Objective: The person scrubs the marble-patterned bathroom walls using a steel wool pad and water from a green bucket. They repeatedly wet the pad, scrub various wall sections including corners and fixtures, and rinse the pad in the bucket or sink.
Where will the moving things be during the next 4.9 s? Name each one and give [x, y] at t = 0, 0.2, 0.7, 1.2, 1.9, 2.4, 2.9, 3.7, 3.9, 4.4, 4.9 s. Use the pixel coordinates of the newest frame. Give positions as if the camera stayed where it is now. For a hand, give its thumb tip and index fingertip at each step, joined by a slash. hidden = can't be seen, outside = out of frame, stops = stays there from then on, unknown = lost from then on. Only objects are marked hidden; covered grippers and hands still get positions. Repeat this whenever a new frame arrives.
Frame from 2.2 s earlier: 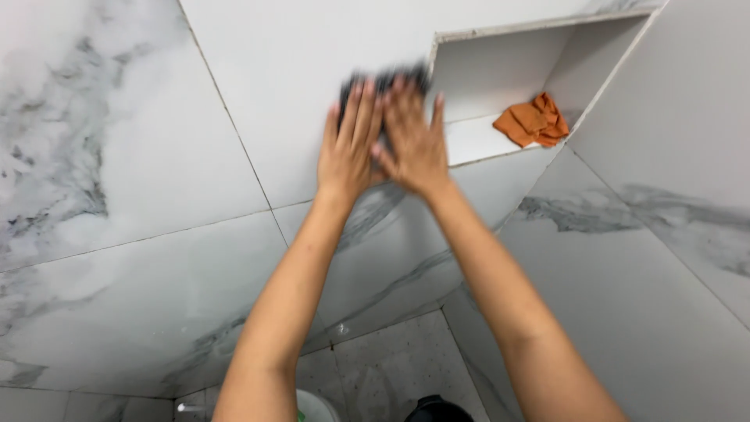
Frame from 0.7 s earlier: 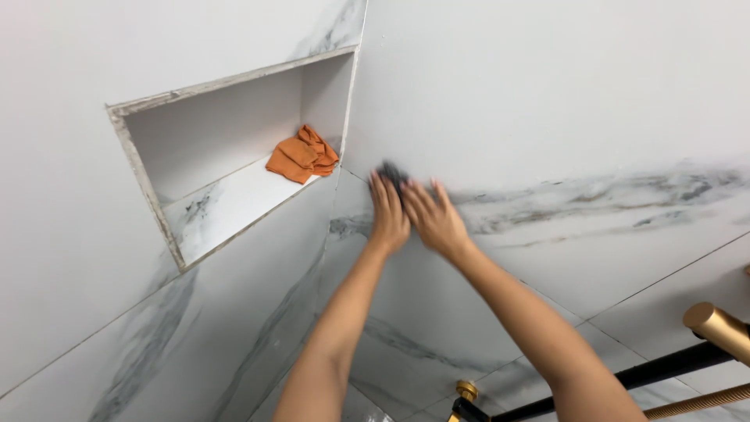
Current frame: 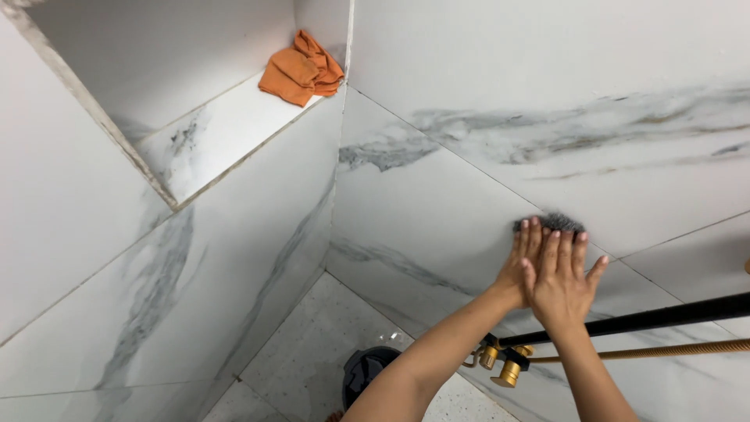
steel wool pad: [551, 227] [464, 181] [451, 176] [622, 240] [504, 267] [479, 200] [498, 236] [479, 263] [453, 257] [403, 254] [341, 145]
left hand: [559, 270]/[548, 226] [501, 216]/[482, 189] [479, 197]/[463, 179] [594, 259]/[618, 240] [523, 288]/[521, 267] [515, 243]/[488, 219] [494, 258]/[482, 238] [481, 282]/[475, 259] [455, 276]/[446, 251] [445, 272]/[415, 248] [391, 184]/[344, 156]
right hand: [521, 257]/[551, 229] [446, 228]/[464, 188] [431, 220]/[457, 182] [565, 267]/[630, 260] [491, 299]/[512, 270] [460, 246]/[486, 217] [470, 274]/[499, 248] [465, 291]/[492, 266] [443, 291]/[459, 261] [415, 274]/[402, 257] [356, 170]/[353, 151]

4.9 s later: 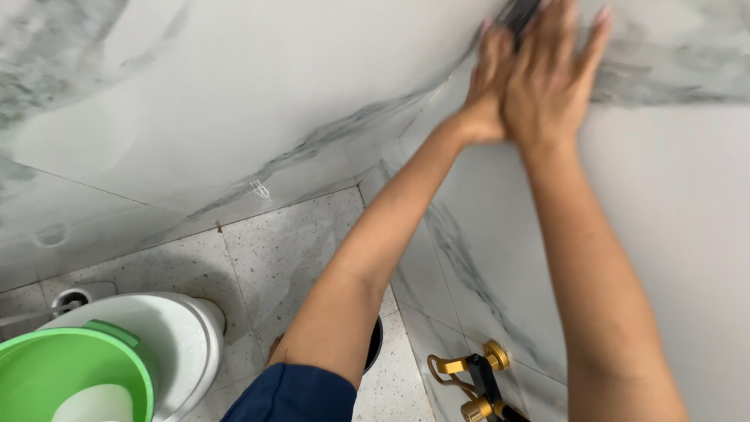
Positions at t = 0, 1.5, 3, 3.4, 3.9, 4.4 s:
steel wool pad: [519, 16] [580, 149] [527, 338] outside outside hidden
left hand: [539, 136]/[504, 45] [588, 263]/[560, 158] outside/[541, 362] outside/[749, 417] outside unknown
right hand: [511, 75]/[535, 37] [550, 202]/[559, 158] [526, 393]/[517, 350] outside outside unknown

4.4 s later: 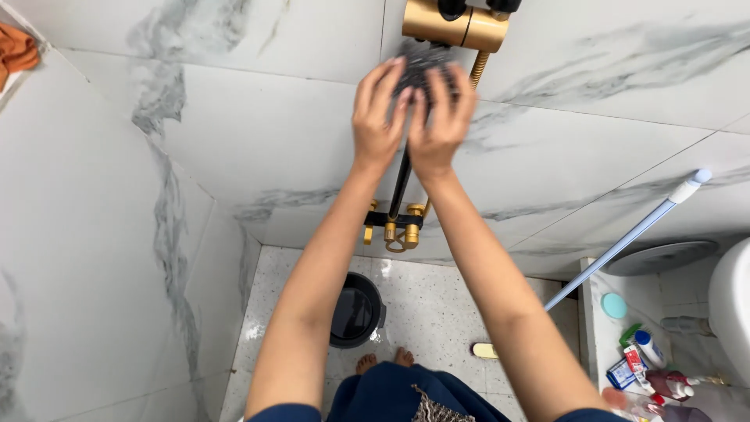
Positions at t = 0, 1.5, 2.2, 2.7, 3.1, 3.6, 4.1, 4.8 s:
steel wool pad: [423, 70] [527, 107] [692, 26] [570, 50] outside outside outside outside
left hand: [406, 95]/[396, 62] [453, 211]/[452, 193] [464, 198]/[469, 177] [445, 224]/[448, 204] [489, 151]/[502, 123] outside outside [562, 75]/outside
right hand: [413, 94]/[424, 75] [515, 126]/[507, 110] [624, 55]/[679, 15] [560, 82]/[535, 54] [521, 11]/outside outside outside [540, 25]/outside

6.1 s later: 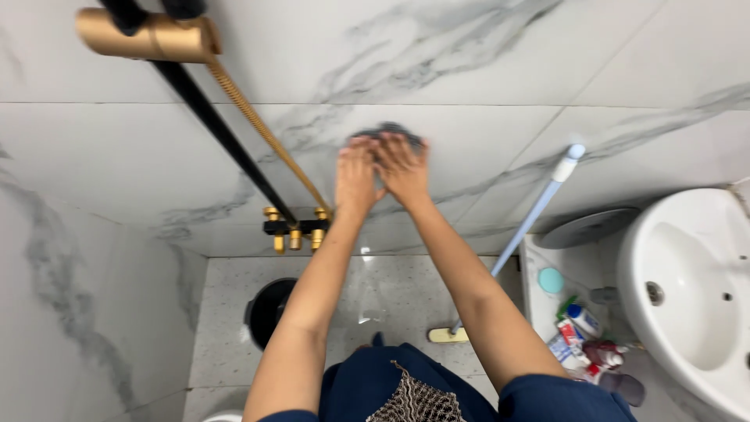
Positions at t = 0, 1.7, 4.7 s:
steel wool pad: [386, 137] hidden outside
left hand: [384, 190]/[369, 141] outside outside
right hand: [376, 163]/[377, 139] outside outside

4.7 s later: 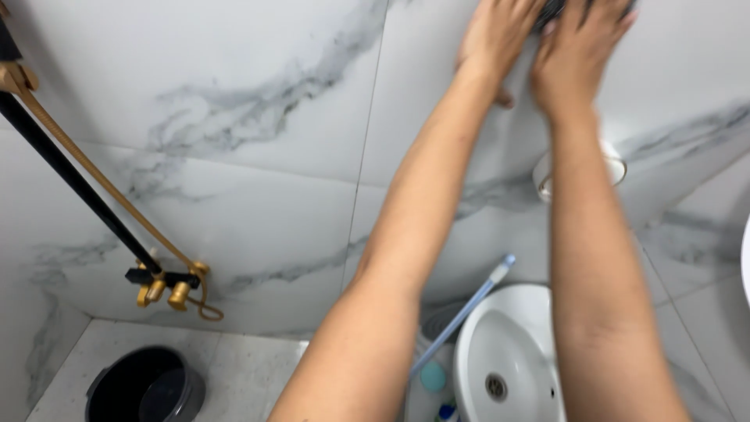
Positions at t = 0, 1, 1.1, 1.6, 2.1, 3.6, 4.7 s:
steel wool pad: [553, 12] [399, 198] [385, 236] [357, 220] [335, 267] [394, 286] [522, 210]
left hand: [482, 119]/[531, 7] [383, 243]/[379, 194] [368, 274]/[364, 230] [358, 257]/[337, 218] [340, 297]/[320, 265] [372, 306]/[387, 280] [464, 232]/[502, 208]
right hand: [553, 34]/outside [386, 219]/[394, 196] [375, 253]/[378, 234] [356, 235]/[355, 218] [340, 279]/[332, 262] [380, 295]/[395, 287] [493, 220]/[530, 218]

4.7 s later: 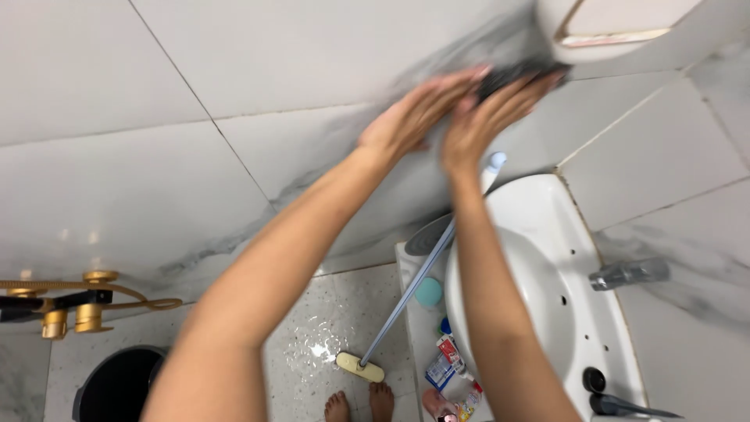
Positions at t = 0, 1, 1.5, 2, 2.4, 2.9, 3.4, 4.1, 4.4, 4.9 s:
steel wool pad: [516, 79] [443, 98] [298, 78] [344, 206] [342, 216] [317, 205] [311, 243] [466, 289] [557, 303] [560, 277]
chrome sink faucet handle: [639, 272] [639, 272] [639, 272] hidden hidden hidden hidden [633, 286] [648, 278] [658, 272]
left hand: [427, 138]/[481, 85] [394, 133]/[415, 73] [292, 145]/[258, 100] [338, 226]/[322, 205] [331, 231]/[321, 214] [305, 228]/[287, 215] [326, 275]/[295, 255] [464, 296]/[446, 277] [551, 298]/[540, 286] [568, 284]/[562, 275]
right hand: [468, 110]/[529, 88] [390, 133]/[455, 71] [275, 146]/[292, 67] [334, 227]/[345, 200] [325, 235]/[339, 213] [311, 228]/[318, 208] [322, 248]/[319, 246] [625, 265]/[665, 251] [670, 266]/[696, 255] [578, 277]/[571, 270]

